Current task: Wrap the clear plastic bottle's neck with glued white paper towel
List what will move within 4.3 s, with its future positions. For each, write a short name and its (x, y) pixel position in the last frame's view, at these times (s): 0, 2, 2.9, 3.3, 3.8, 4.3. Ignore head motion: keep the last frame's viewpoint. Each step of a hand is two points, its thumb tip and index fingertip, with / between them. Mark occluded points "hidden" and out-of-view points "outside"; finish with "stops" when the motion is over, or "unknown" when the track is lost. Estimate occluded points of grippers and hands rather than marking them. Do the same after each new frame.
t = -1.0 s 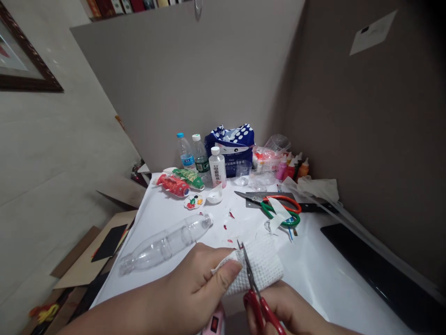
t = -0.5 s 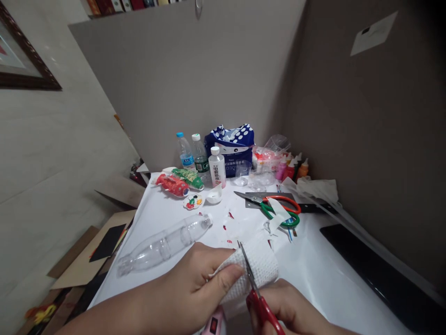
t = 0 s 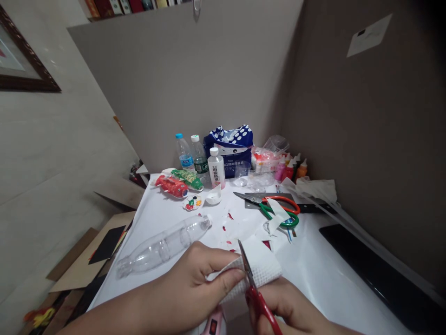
small red-handled scissors: (256, 294) (310, 241) (316, 246) (320, 249) hidden hidden
white paper towel strip: (254, 266) (197, 270) (244, 230) (245, 238) (223, 222) (240, 237)
clear unlabeled plastic bottle: (164, 247) hidden (171, 246) (171, 243) (165, 273) (201, 304)
left hand: (243, 271)/(232, 307) (205, 230)/(225, 253) (186, 236)/(182, 214) (187, 239)/(183, 223) (195, 257)/(200, 232) (225, 301)/(234, 252)
right hand: (254, 314)/outside (307, 236)/(304, 239) (232, 217)/(242, 226) (236, 219)/(243, 231) (216, 201)/(225, 217) (256, 234)/(265, 242)

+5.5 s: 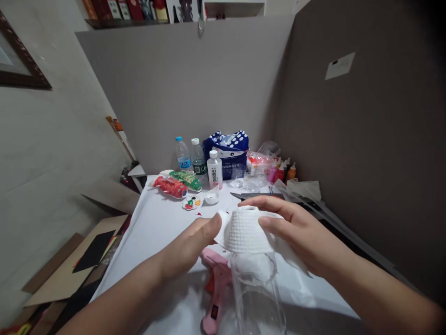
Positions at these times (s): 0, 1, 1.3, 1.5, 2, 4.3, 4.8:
white paper towel strip: (247, 233) (260, 246) (256, 247) (257, 246) (259, 240) (239, 314) (309, 308)
clear unlabeled plastic bottle: (254, 284) (263, 294) (259, 293) (260, 293) (267, 289) (238, 232) (238, 232)
left hand: (224, 215)/(245, 239) (238, 230)/(251, 242) (235, 231)/(242, 240) (235, 230)/(242, 241) (239, 231)/(240, 250) (224, 316)/(218, 321) (277, 329)/outside
right hand: (253, 217)/(242, 210) (271, 238)/(252, 209) (268, 235)/(253, 215) (268, 233)/(260, 221) (266, 231)/(257, 207) unknown

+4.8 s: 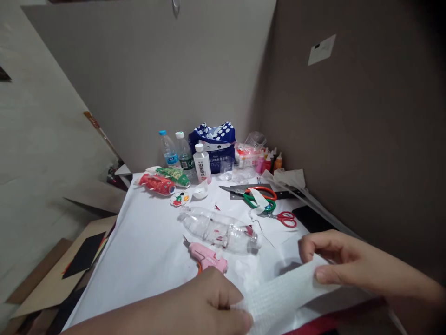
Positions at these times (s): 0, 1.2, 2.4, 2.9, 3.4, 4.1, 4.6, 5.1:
white paper towel strip: (284, 295) (247, 246) (243, 253) (243, 247) (284, 206) (239, 236) (211, 244) (214, 246)
clear unlabeled plastic bottle: (219, 230) (219, 230) (219, 230) (214, 228) (232, 220) (226, 303) (204, 308) (206, 306)
left hand: (252, 321)/outside (251, 287)/(243, 325) (176, 217)/(178, 204) (184, 219)/(183, 210) (187, 244)/(187, 239) (216, 230)/(216, 218) (221, 249)/(229, 214) (229, 257)/(231, 224)
right hand: (314, 276)/(314, 269) (246, 210)/(245, 206) (251, 247)/(241, 219) (251, 242)/(242, 216) (284, 198)/(265, 192) (233, 237)/(235, 229) (210, 277)/(217, 232) (228, 264)/(248, 270)

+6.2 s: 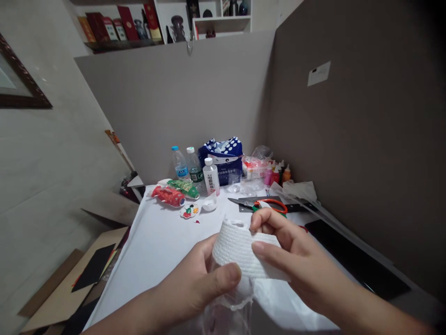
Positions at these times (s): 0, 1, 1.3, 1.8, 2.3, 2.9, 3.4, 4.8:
white paper towel strip: (240, 253) (234, 261) (235, 261) (231, 274) (231, 295) (230, 282) (237, 271) (237, 276)
clear unlabeled plastic bottle: (229, 305) (224, 309) (226, 309) (222, 314) (225, 310) (221, 320) (228, 308) (244, 306)
left hand: (245, 266)/(255, 244) (230, 258)/(244, 238) (231, 264)/(244, 242) (221, 278)/(242, 250) unknown
right hand: (253, 242)/(256, 233) (246, 258)/(247, 243) (250, 252)/(251, 237) (237, 270)/(237, 239) (241, 281)/(257, 272) (243, 258)/(255, 266) (254, 252)/(259, 259) (279, 296)/(287, 305)

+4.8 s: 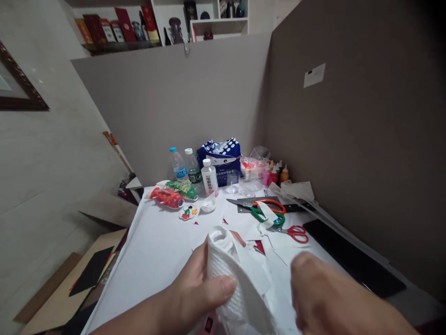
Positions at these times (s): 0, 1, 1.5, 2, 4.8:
white paper towel strip: (233, 277) (233, 275) (227, 291) (227, 288) (238, 294)
clear unlabeled plastic bottle: (240, 307) (249, 290) (247, 282) (245, 292) (251, 292)
left hand: (232, 284)/(243, 244) (234, 280)/(229, 219) (214, 254)/(230, 221) (240, 299)/(249, 236) (224, 270)/(231, 230)
right hand: (274, 296)/(282, 305) (247, 283)/(237, 224) (244, 293)/(227, 234) (255, 282)/(237, 241) unknown

